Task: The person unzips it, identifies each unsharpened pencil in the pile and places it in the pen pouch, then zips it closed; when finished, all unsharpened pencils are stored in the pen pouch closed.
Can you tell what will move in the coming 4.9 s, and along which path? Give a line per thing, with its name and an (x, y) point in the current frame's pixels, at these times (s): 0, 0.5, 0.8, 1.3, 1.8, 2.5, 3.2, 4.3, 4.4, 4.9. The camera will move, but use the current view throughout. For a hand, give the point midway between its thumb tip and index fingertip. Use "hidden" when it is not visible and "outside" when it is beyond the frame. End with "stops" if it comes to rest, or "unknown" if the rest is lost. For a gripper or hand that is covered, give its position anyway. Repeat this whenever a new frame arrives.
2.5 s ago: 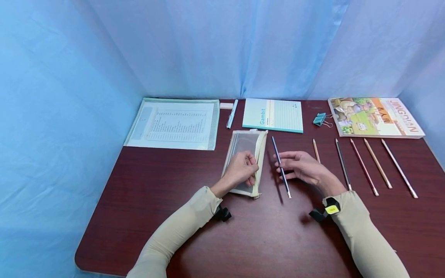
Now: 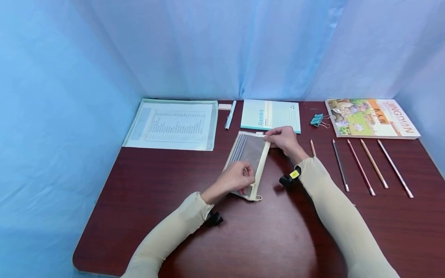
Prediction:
mesh pen pouch with cream zipper: (246, 164) (248, 165) (251, 163) (253, 159) (255, 151) stops
left hand: (255, 179) (248, 196) (243, 189) (232, 173) (230, 157) stops
right hand: (268, 136) (276, 140) (282, 145) (291, 153) (295, 155) (267, 162) (231, 172) (252, 164) (255, 164) (262, 164)

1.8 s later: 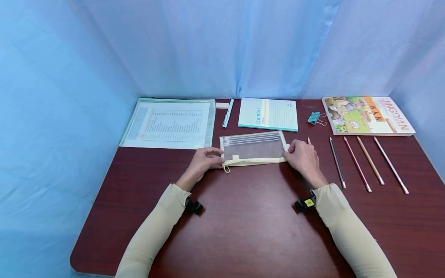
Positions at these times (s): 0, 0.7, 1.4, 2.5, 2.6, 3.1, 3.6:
right hand: (292, 153) (265, 160) (228, 171) (250, 162) (253, 163) (259, 162) (276, 160)

